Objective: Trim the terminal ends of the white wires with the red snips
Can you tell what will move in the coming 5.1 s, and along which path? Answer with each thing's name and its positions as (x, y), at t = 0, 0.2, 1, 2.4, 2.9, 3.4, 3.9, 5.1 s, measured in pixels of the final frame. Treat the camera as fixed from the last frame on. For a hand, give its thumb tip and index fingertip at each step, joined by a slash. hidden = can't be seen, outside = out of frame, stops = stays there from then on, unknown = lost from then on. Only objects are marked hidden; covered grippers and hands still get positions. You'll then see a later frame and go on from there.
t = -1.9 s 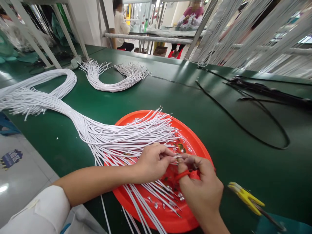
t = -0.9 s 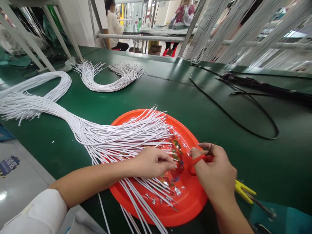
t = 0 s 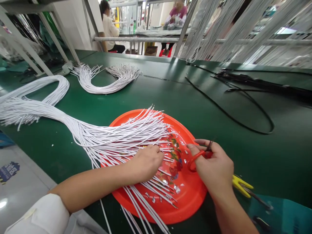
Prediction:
red-handled snips: (201, 155) (205, 156) (196, 160) (179, 165) (173, 166) (192, 165) (188, 166) (188, 165)
left hand: (162, 162)/(159, 163) (162, 164)/(162, 159) (168, 149)/(172, 150) (167, 150)/(170, 151) (168, 153)/(169, 158) (166, 150)/(169, 152) (167, 152)/(170, 152) (167, 152)/(170, 153)
right hand: (191, 145)/(195, 143) (190, 144)/(196, 142) (181, 146)/(187, 144) (167, 157)/(171, 155) (165, 159)/(167, 159) (173, 151)/(179, 150) (175, 153)/(178, 151) (175, 154)/(181, 155)

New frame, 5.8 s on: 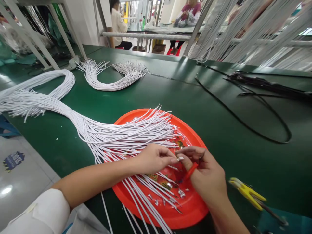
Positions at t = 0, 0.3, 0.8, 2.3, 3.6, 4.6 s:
red-handled snips: (194, 167) (203, 166) (192, 170) (201, 158) (204, 164) (199, 167)
left hand: (177, 160)/(176, 165) (173, 154)/(174, 155) (174, 156)/(175, 161) (160, 158)/(160, 156) (168, 150)/(172, 149) (173, 153)/(175, 157)
right hand: (181, 155)/(185, 151) (184, 151)/(189, 150) (182, 155)/(184, 152) (193, 150)/(196, 145) (186, 150)/(191, 149) (182, 153)/(191, 158)

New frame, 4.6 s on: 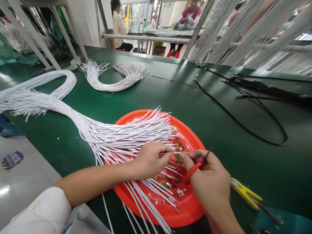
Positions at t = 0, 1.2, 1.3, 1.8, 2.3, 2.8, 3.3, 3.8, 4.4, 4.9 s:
red-handled snips: (197, 166) (177, 168) (177, 168) (177, 170) (196, 169) (193, 163) (186, 171) (202, 175) (203, 169) (195, 165)
white wire: (175, 153) (171, 149) (171, 150) (172, 151) (174, 153) (171, 158) (172, 165) (177, 171) (177, 167) (174, 153)
left hand: (172, 153)/(175, 156) (168, 149)/(172, 154) (168, 150)/(172, 156) (169, 151)/(170, 159) (170, 152)/(173, 152) (166, 157)/(172, 160) (167, 167)/(173, 173) (173, 170)/(177, 173) (175, 165)/(177, 169) (172, 152)/(170, 155)
right hand: (181, 152)/(190, 158) (167, 162)/(170, 162) (167, 162)/(169, 161) (167, 162)/(168, 162) (182, 155)/(183, 149) (186, 168)/(171, 156) (183, 174)/(177, 172) (179, 170)/(189, 168) (181, 167)/(188, 161) (180, 152)/(184, 148)

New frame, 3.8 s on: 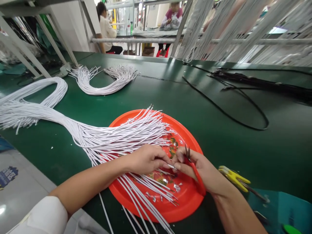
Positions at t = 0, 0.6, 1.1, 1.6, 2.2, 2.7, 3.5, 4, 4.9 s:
red-handled snips: (193, 167) (193, 162) (187, 159) (184, 161) (178, 164) (180, 162) (179, 160) (177, 167) (182, 164)
white wire: (171, 166) (170, 163) (166, 149) (167, 149) (166, 150) (166, 148) (166, 150) (163, 147) (166, 150)
left hand: (167, 166)/(171, 169) (168, 161)/(171, 164) (164, 149)/(163, 152) (167, 151)/(166, 152) (162, 150)/(163, 155) (164, 150)/(165, 152) (164, 151)/(162, 155) (161, 147)/(161, 150) (164, 151)/(167, 155)
right hand: (172, 165)/(182, 162) (173, 162)/(180, 156) (171, 148)/(176, 144) (170, 149)/(178, 150) (170, 152)/(172, 154) (171, 152)/(173, 151) (166, 149)/(177, 151) (165, 157)/(169, 160) (172, 154)/(171, 152)

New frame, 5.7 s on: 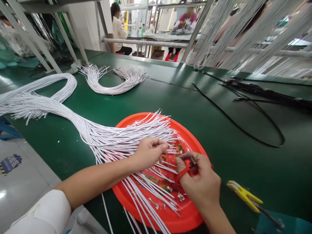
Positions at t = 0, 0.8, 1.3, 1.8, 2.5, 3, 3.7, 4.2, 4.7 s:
red-handled snips: (188, 169) (189, 169) (189, 168) (193, 171) (193, 172) (188, 164) (185, 163) (185, 163) (192, 173)
white wire: (168, 146) (172, 155) (173, 154) (175, 157) (174, 156) (173, 150) (172, 152) (173, 151) (176, 155)
left hand: (168, 145)/(168, 150) (170, 156)/(172, 159) (170, 154)/(174, 158) (172, 159)/(173, 164) (172, 157)/(174, 161) (172, 151)/(172, 155) (172, 155)/(175, 158) (171, 155)/(175, 157) (172, 159)/(175, 164)
right hand: (179, 156)/(185, 155) (176, 158)/(178, 155) (176, 158)/(179, 156) (178, 156)/(188, 160) (179, 157)/(186, 157) (182, 161)/(184, 153) (185, 162)/(182, 153) (186, 163)/(182, 153) (179, 158)/(184, 154)

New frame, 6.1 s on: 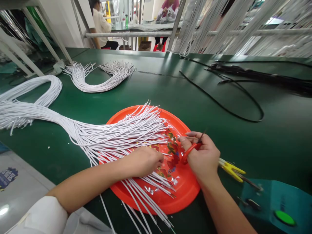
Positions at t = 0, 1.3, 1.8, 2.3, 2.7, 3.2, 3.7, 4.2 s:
red-handled snips: (195, 146) (187, 154) (189, 154) (172, 158) (170, 158) (189, 154) (188, 153) (185, 155)
white wire: (165, 155) (166, 147) (167, 144) stops
left hand: (159, 163)/(158, 165) (165, 149)/(168, 148) (161, 145)/(168, 144) (162, 145)/(169, 144) (162, 147)/(169, 148) (162, 144)/(167, 144) stops
right hand: (181, 137)/(187, 135) (172, 144)/(178, 141) (174, 143)/(178, 141) (161, 153)/(163, 151) (162, 153)/(165, 155) (171, 144)/(177, 140) (170, 143)/(178, 141) (171, 145)/(178, 146)

